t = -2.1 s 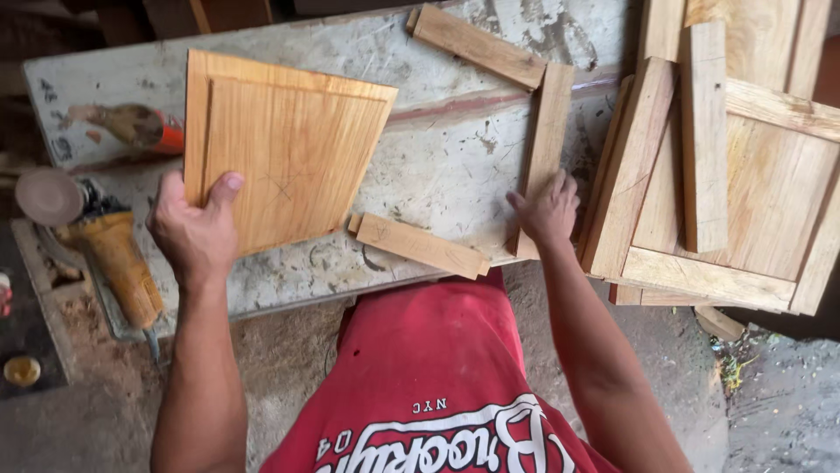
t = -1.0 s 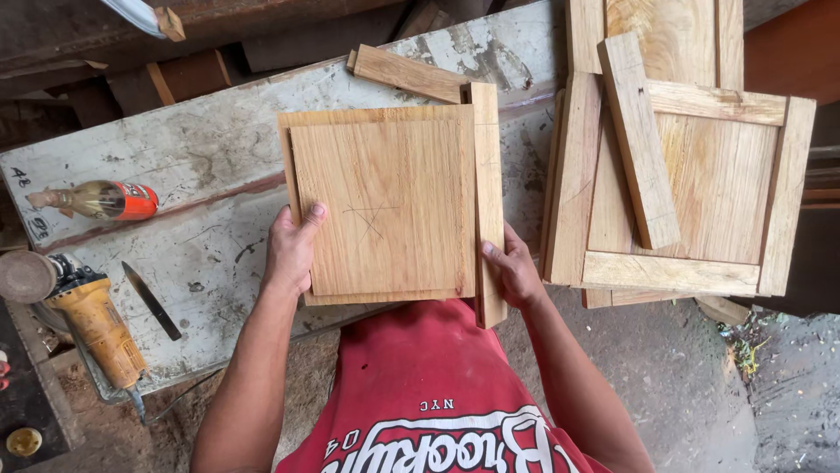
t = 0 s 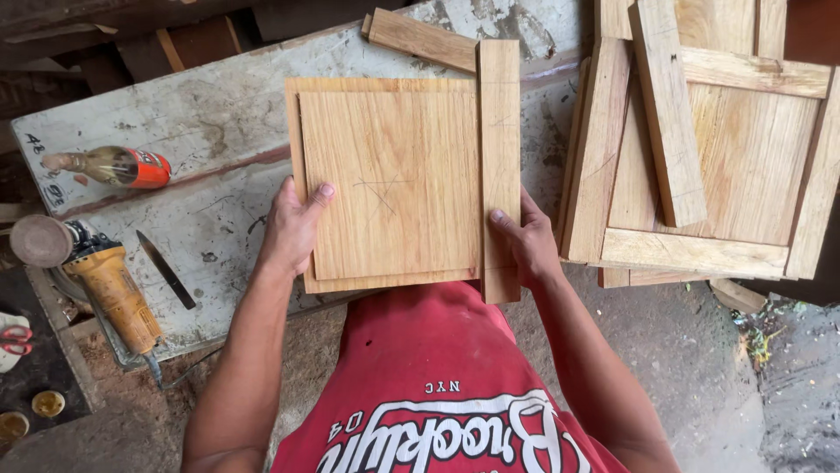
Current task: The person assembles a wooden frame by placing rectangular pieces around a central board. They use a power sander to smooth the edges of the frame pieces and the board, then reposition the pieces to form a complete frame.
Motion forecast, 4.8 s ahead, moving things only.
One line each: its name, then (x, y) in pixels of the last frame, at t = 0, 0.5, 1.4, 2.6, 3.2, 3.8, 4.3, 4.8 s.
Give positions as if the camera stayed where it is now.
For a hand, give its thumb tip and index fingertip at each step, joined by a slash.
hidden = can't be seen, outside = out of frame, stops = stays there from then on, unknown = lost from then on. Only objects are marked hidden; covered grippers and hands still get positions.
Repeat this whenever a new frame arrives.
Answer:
square wooden panel with pencilled star: (390, 184) (412, 175) (519, 199) (441, 193) (435, 198) (421, 198) (422, 189) (504, 101)
long plain wooden frame piece: (499, 171) (520, 170) (632, 201) (558, 167) (547, 173) (523, 169) (524, 168) (602, 116)
short wooden rail with tenons: (424, 42) (424, 42) outside (473, 3) (470, 13) (444, 30) (433, 48) (607, 6)
left hand: (331, 182)/(325, 175) (316, 162)/(355, 159) (440, 48)/outside (459, 71)/(447, 39) (468, 69)/(456, 37) (451, 68)/(427, 65) (398, 46)/outside (382, 237)/(373, 265)
right hand: (492, 210)/(503, 175) (502, 234)/(504, 183) (601, 254)/(611, 214) (537, 235)/(555, 179) (526, 233)/(547, 179) (508, 231)/(523, 173) (513, 221)/(520, 168) (563, 174)/(591, 136)

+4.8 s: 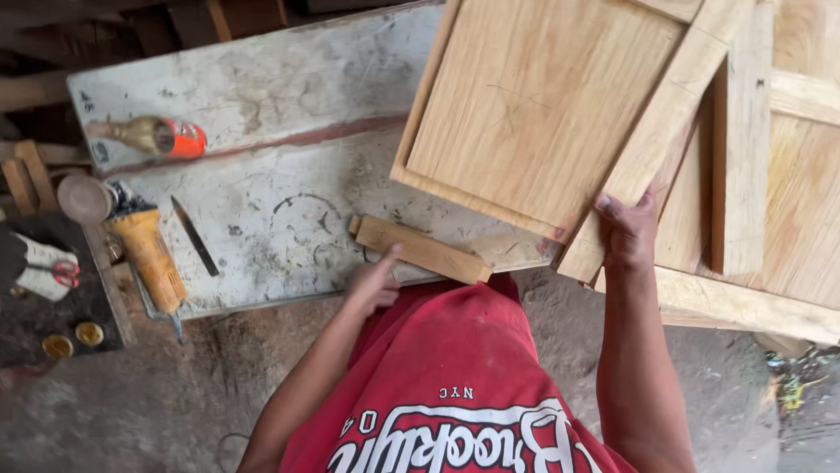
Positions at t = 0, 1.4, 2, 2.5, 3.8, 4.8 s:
square wooden panel with pencilled star: (538, 105) (511, 54) (536, 30) (534, 32) (486, 61) (419, 162)
long plain wooden frame piece: (654, 129) (676, 112) (679, 102) (682, 108) (658, 111) (504, 146)
short wooden rail with tenons: (669, 7) hidden outside outside outside (408, 72)
short wooden rail with tenons and pencilled star: (420, 250) (365, 240) (365, 250) (363, 241) (387, 242) (431, 249)
left hand: (399, 242)/(391, 267) (359, 250)/(342, 226) (360, 254)/(351, 235) (371, 243)/(371, 231) (385, 299)/(395, 213) (367, 201)/(346, 184)
right hand: (598, 195)/(639, 148) (593, 204)/(644, 137) (590, 190)/(642, 131) (584, 199)/(642, 135) (586, 214)/(612, 149) (503, 250)/(539, 197)

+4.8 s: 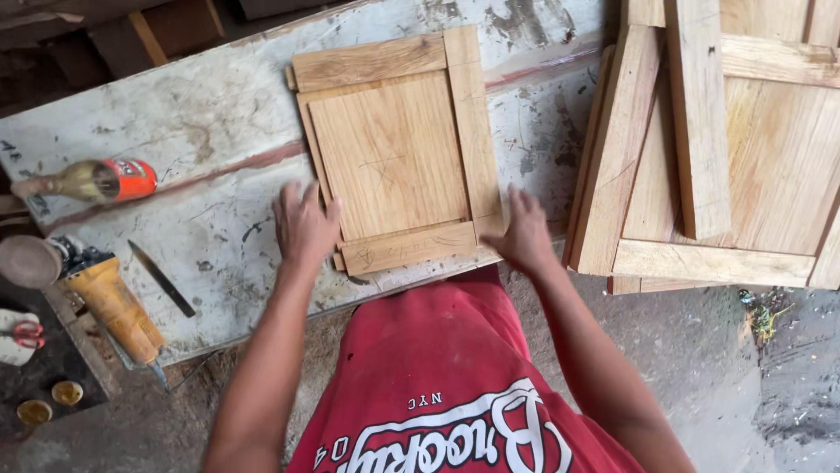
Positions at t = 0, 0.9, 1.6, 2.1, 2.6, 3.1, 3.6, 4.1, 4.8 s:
square wooden panel with pencilled star: (387, 158) (396, 149) (412, 135) (404, 132) (400, 143) (346, 131) stops
long plain wooden frame piece: (474, 135) (470, 127) (495, 133) (495, 119) (493, 131) (507, 112) (507, 112) (500, 152) (485, 139)
short wooden rail with tenons: (369, 63) (363, 59) (401, 66) (398, 53) (400, 65) stops
short wooden rail with tenons and pencilled star: (407, 247) (409, 243) (432, 242) (431, 239) (436, 244) (426, 242) stops
long wooden frame piece with dark knot: (700, 112) (700, 112) (700, 112) (700, 112) (700, 112) (721, 104) (424, 107) (306, 168) (310, 162)
left hand: (336, 202)/(312, 185) (387, 85)/(363, 22) (398, 262)/(391, 219) (405, 261)/(384, 217) (402, 260)/(384, 220) (395, 236)/(370, 203) (434, 132)/(415, 111) (329, 176)/(276, 144) (339, 172)/(284, 146)
right hand: (480, 242)/(513, 185) (479, 233)/(503, 188) (472, 81)/(465, 32) (483, 159)/(523, 131) (483, 166)/(520, 145) (683, 143)/(768, 99) (454, 187)/(467, 135) (478, 165)/(511, 154) (476, 158)/(506, 145)

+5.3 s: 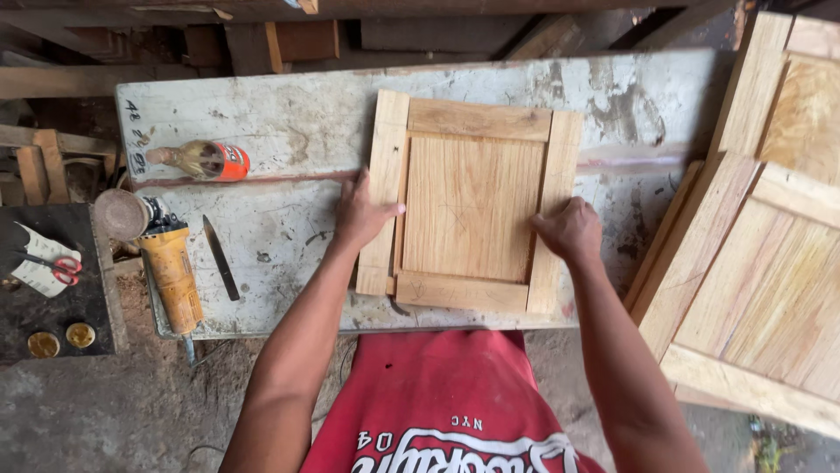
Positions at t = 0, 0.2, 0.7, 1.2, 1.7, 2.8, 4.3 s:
long plain wooden frame piece: (555, 210) (552, 196) (551, 186) (551, 186) (549, 197) (553, 215) (553, 215)
short wooden rail with tenons and pencilled star: (462, 292) (462, 292) (461, 277) (459, 271) (457, 284) stops
long wooden frame piece with dark knot: (382, 192) (383, 176) (383, 172) (385, 172) (386, 184) (395, 198) (448, 186)
left hand: (404, 204)/(360, 159) (400, 214)/(357, 160) (395, 226)/(355, 173) (395, 219)/(362, 178) (394, 172)/(368, 139) (420, 181)/(376, 144) (453, 181)/(409, 140)
right hand: (537, 219)/(558, 216) (529, 211)/(575, 179) (437, 284)/(427, 256) (426, 277)/(423, 255) (543, 211)/(568, 197) (488, 152)/(498, 104) (467, 272)/(490, 223)

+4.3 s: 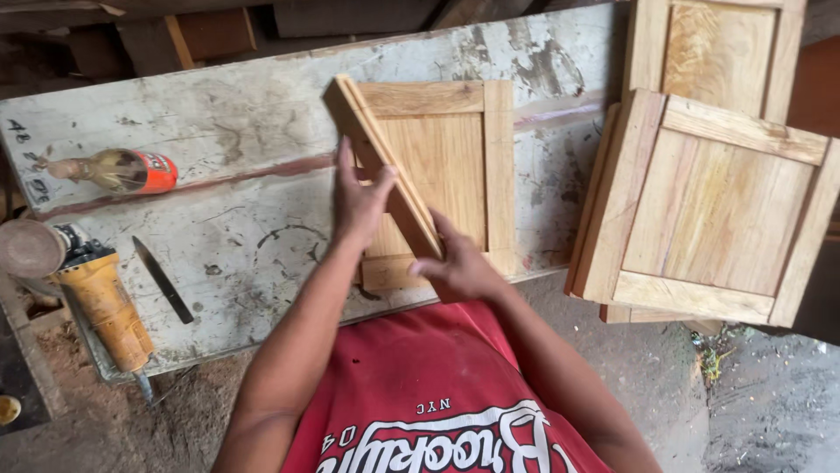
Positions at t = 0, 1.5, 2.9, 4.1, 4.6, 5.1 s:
square wooden panel with pencilled star: (436, 177) (436, 177) (428, 149) (529, 230) (541, 279) (501, 264)
long plain wooden frame piece: (500, 177) (506, 165) (577, 146) stops
short wooden rail with tenons: (420, 97) (420, 97) (428, 56) (460, 110) stops
short wooden rail with tenons and pencilled star: (400, 272) (400, 272) (431, 272) (436, 288) stops
long wooden frame piece with dark knot: (391, 177) (291, 177) (309, 187) stops
left hand: (394, 170)/(345, 137) (324, 194)/(261, 167) (398, 287)/(419, 251) (427, 189)/(413, 175) (426, 282)/(428, 268) (408, 271)/(384, 251)
right hand: (423, 258)/(438, 207) (492, 190)/(525, 157) (464, 158)/(470, 149) (568, 231)/(562, 207) (559, 258)/(550, 224) (537, 254)/(527, 232)

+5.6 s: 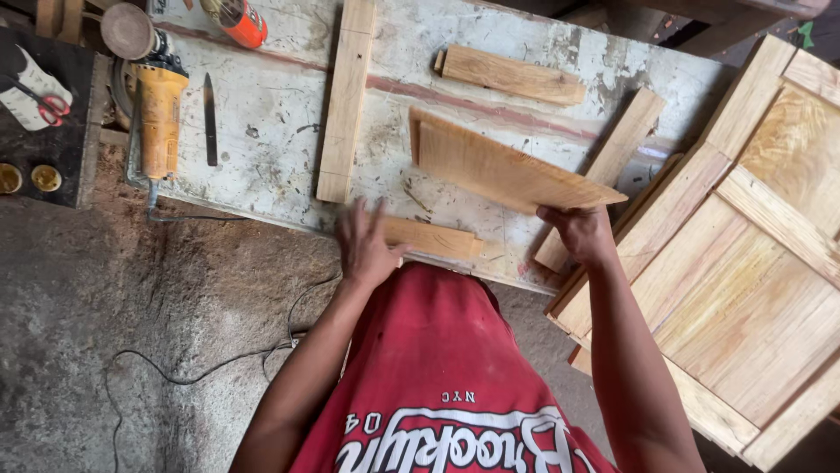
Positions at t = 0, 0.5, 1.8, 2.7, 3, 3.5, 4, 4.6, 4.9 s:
square wooden panel with pencilled star: (499, 168) (529, 146) (468, 173) (446, 291) (443, 296) (512, 172) (583, 131) (278, 182) (39, 183)
short wooden rail with tenons and pencilled star: (423, 238) (414, 206) hidden (442, 202) (444, 203) (456, 227) (450, 198) stops
left hand: (400, 252)/(385, 200) (378, 211)/(371, 189) (387, 211)/(370, 171) (387, 218)/(389, 204) (391, 213)/(390, 201) (405, 213)/(407, 202) (456, 246)/(456, 241) (119, 267)/(87, 206) (2, 241)/(37, 223)
right hand: (539, 209)/(542, 192) (552, 210)/(551, 189) (519, 209)/(519, 193) (497, 292)/(493, 263) (489, 295)/(488, 267) (556, 223)/(552, 224) (610, 207)/(612, 200) (325, 201)/(329, 186) (112, 159)/(133, 149)

